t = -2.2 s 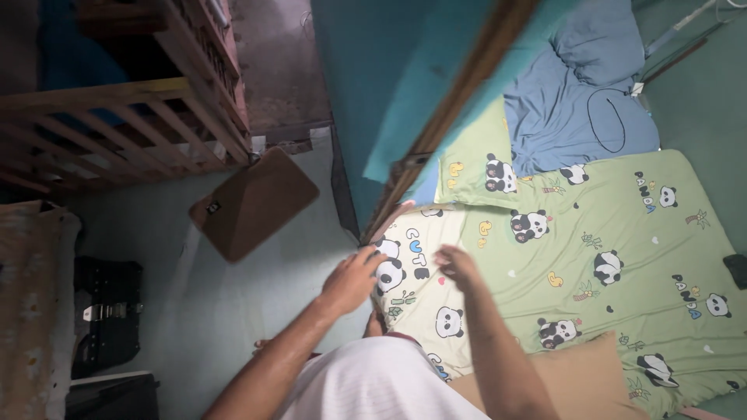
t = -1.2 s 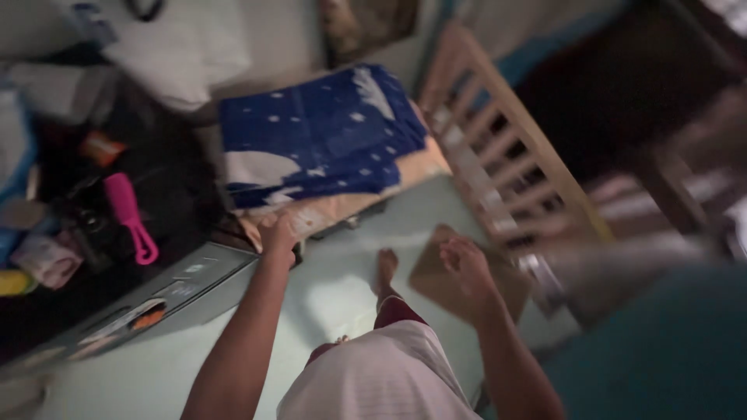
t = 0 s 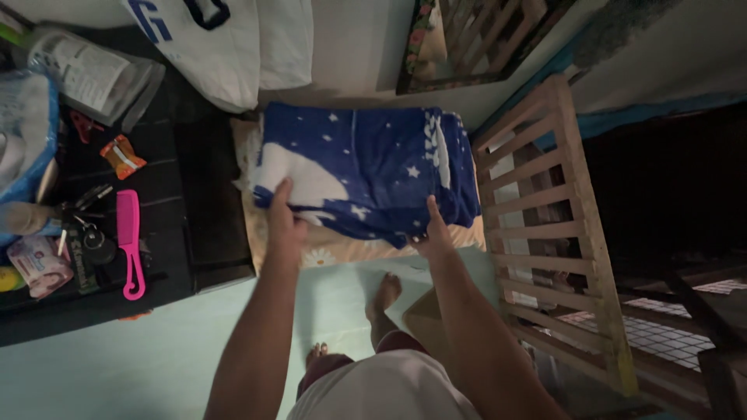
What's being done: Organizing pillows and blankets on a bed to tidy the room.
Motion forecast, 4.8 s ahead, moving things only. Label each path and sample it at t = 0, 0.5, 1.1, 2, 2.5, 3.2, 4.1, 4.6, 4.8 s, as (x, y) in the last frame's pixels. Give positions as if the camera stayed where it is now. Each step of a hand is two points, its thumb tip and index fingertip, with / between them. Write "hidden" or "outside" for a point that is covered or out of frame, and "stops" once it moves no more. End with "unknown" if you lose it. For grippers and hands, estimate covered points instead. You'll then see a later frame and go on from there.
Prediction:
folded blue star-patterned blanket: (364, 173) (478, 212) outside outside outside outside outside stops
peach daisy pillow: (344, 250) (344, 250) (344, 250) (344, 250) (344, 250) (344, 250) (344, 250) (344, 250) (440, 213)
left hand: (288, 180)/(288, 173) (429, 233)/(434, 207) outside outside outside outside outside (403, 280)/(383, 284) (380, 262)/(351, 265)
right hand: (431, 199)/(423, 207) (531, 282)/(516, 263) outside outside outside outside outside (542, 363)/(538, 353) (541, 288)/(539, 287)

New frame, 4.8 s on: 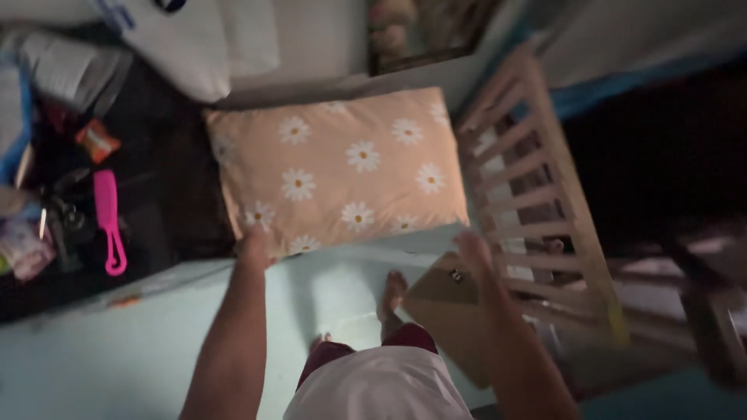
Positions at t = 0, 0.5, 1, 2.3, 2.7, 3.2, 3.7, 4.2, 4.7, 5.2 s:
peach daisy pillow: (336, 169) (312, 139) (399, 201) outside outside outside outside stops
peach daisy pillow: hidden hidden (417, 131) (417, 131) (417, 131) (417, 131) (417, 131) (417, 131) (417, 131) (398, 175)
left hand: (268, 227)/(244, 234) (231, 191)/(233, 191) (321, 167)/(322, 157) outside outside outside outside outside (432, 344)/(432, 342) (345, 223)/(344, 228)
right hand: (458, 239)/(457, 238) (418, 161)/(419, 164) (492, 279)/(489, 278) outside outside outside outside outside outside (485, 268)/(480, 264)

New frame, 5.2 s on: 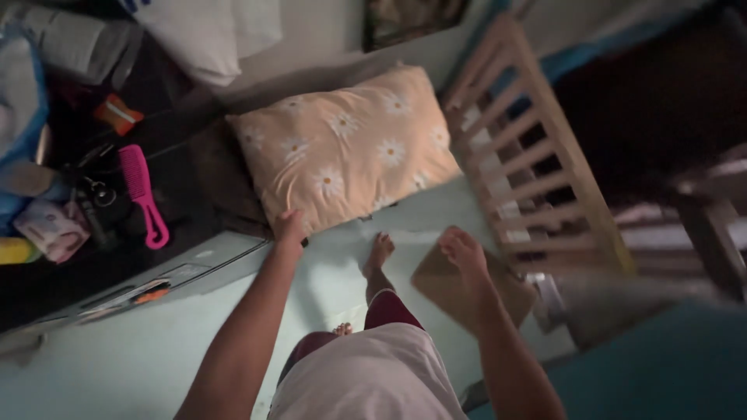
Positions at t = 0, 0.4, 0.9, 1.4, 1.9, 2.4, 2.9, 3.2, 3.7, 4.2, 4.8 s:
peach daisy pillow: (344, 149) (335, 127) (325, 123) (419, 186) (488, 360) outside outside outside outside stops
left hand: (303, 210)/(303, 215) (275, 156)/(252, 162) (277, 140)/(257, 143) (362, 171)/(361, 160) (477, 293)/(474, 280) outside outside outside outside (475, 349)/(478, 347) (345, 245)/(348, 243)
right hand: (450, 234)/(445, 231) (422, 124)/(433, 117) (404, 112)/(414, 123) (487, 251)/(479, 247) outside outside outside outside outside outside (495, 300)/(495, 296)

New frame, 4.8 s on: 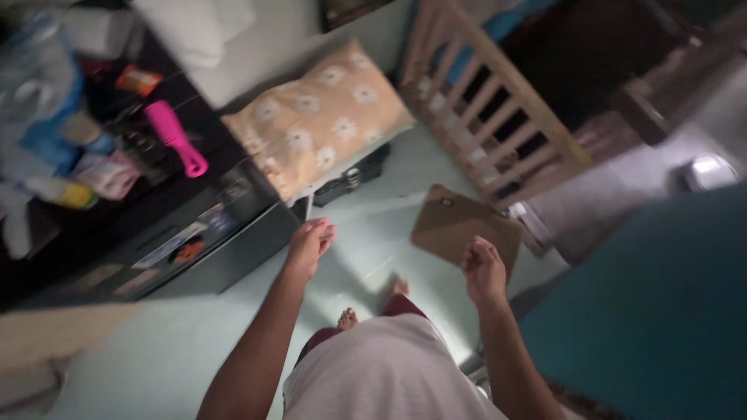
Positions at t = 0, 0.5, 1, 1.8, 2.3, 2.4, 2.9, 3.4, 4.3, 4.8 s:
peach daisy pillow: (317, 123) (317, 123) (315, 106) (364, 147) (470, 300) (477, 332) outside outside hidden hidden
left hand: (324, 224)/(327, 222) (297, 188)/(295, 191) (291, 173)/(284, 171) (315, 156)/(318, 155) (437, 230)/(436, 234) (451, 254)/(448, 254) (535, 401)/(533, 401) outside (563, 375)/(562, 372) (437, 258)/(439, 256)
right hand: (479, 244)/(478, 240) (421, 141)/(418, 139) (388, 93)/(403, 79) (439, 140)/(438, 145) (531, 365)/(522, 367) (536, 408)/(527, 409) outside outside outside (544, 288)/(534, 294)

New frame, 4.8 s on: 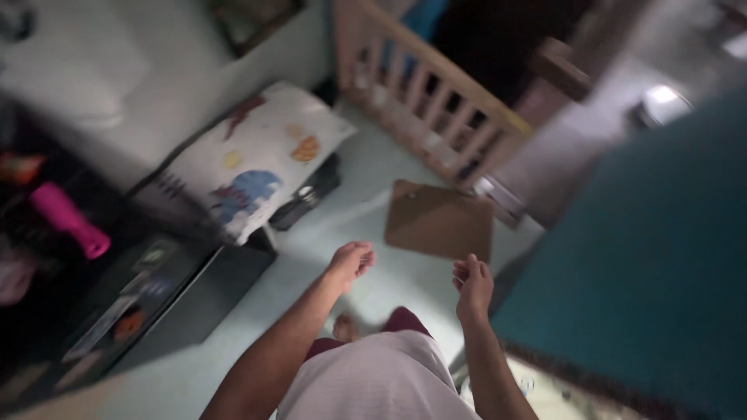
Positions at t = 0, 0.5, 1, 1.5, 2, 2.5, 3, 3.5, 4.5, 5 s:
white dinosaur pillow: (257, 161) (257, 161) (233, 129) (248, 101) (407, 145) (539, 304) outside outside outside outside
left hand: (367, 249)/(370, 245) (262, 226)/(266, 228) (210, 203)/(222, 204) (259, 128)/(264, 128) (393, 167)/(397, 163) (485, 310)/(485, 310) (553, 372)/(575, 377) (663, 404)/(703, 397) (533, 275)/(538, 264) (487, 202)/(496, 181)
right hand: (475, 255)/(467, 263) (363, 157)/(360, 165) (345, 140)/(346, 149) (358, 134)/(352, 143) (463, 197)/(447, 198) (541, 300)/(530, 317) outside outside (576, 326)/(572, 317) (587, 274)/(592, 262)

